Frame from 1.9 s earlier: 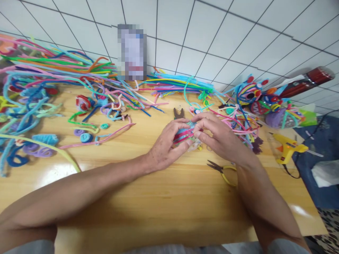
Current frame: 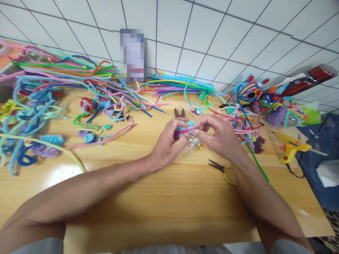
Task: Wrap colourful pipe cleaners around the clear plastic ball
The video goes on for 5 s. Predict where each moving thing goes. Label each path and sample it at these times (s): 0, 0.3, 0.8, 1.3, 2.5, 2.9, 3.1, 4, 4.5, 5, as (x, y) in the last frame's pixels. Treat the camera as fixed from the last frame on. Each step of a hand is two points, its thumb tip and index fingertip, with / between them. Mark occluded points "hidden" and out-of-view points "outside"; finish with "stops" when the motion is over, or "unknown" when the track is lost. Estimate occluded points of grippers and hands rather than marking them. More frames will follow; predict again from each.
yellow hot glue gun: (292, 145) (292, 145) (292, 145) (292, 145) (297, 149) (309, 144) (333, 141) (226, 156) stops
short pink pipe cleaner piece: (189, 131) (188, 130) (189, 132) (188, 133) (199, 154) stops
left hand: (190, 134)/(187, 129) (189, 134)/(188, 129) (190, 141)/(189, 130) (190, 141)/(189, 128) (189, 153)/(193, 127) (188, 149)/(189, 124) stops
right hand: (194, 130)/(196, 130) (193, 131)/(195, 131) (194, 131)/(194, 131) (194, 134)/(194, 137) (293, 154)/(301, 159) (300, 136)/(294, 139) (300, 140)/(294, 139) (218, 160)/(214, 156) (217, 160)/(213, 154) (216, 160)/(213, 153)

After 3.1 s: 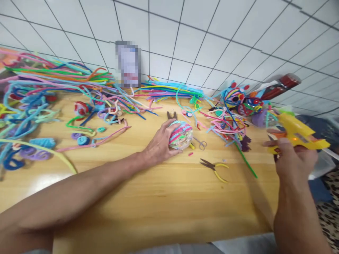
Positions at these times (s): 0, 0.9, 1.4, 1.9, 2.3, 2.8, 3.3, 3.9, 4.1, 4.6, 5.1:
yellow hot glue gun: (297, 134) (213, 152) (211, 153) (212, 153) (211, 153) (212, 152) (212, 152) (211, 154) (210, 153) (213, 150) (213, 150)
right hand: (274, 136)/(270, 135) (206, 157)/(202, 153) (206, 156)/(201, 151) (205, 157)/(201, 150) (205, 157)/(202, 148) (206, 156)/(202, 151) (206, 156)/(202, 151) (204, 157)/(202, 150) (204, 157)/(202, 151) (207, 154)/(204, 152) (207, 155)/(204, 154)

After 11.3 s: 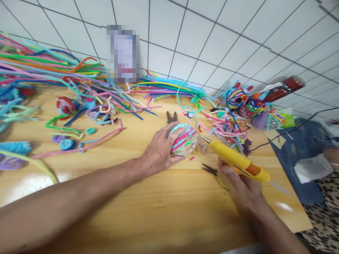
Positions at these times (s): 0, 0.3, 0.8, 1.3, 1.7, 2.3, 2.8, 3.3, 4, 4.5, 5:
yellow hot glue gun: (239, 162) (304, 154) (287, 153) (278, 153) stops
short pink pipe cleaner piece: (192, 158) (192, 158) (192, 158) (192, 158) (192, 158) (196, 158) (192, 138) (190, 137) (190, 136) hidden hidden
right hand: (222, 166)/(218, 166) (283, 153)/(271, 153) unknown

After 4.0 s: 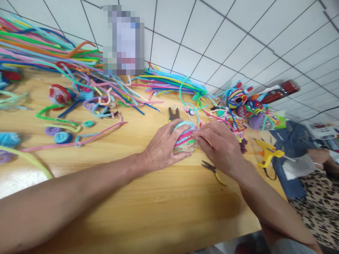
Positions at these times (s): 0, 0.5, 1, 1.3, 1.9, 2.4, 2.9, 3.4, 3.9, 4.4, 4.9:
left hand: (188, 154)/(190, 127) (188, 153)/(190, 126) (190, 154)/(191, 126) (190, 154)/(190, 127) (190, 154)/(190, 126) (190, 155)/(190, 127) (190, 155)/(190, 128) (189, 155)/(194, 128) (185, 145)/(190, 128) stops
right hand: (195, 136)/(192, 137) (198, 148)/(198, 137) (188, 153)/(192, 136) (189, 155)/(192, 138) (187, 157)/(192, 137) (186, 156)/(191, 137) (188, 157)/(192, 139) (191, 154)/(195, 136) (184, 158)/(189, 140) (187, 160)/(192, 141) (184, 159)/(187, 142)

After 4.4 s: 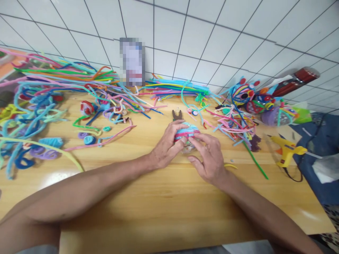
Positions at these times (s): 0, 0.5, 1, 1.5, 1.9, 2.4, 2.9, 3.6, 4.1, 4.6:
right hand: (189, 156)/(190, 137) (186, 156)/(187, 139) (188, 156)/(190, 137) (188, 157)/(193, 136) (187, 156)/(189, 137) (186, 154)/(203, 130) (192, 150)/(197, 129) (186, 152)/(193, 130) stops

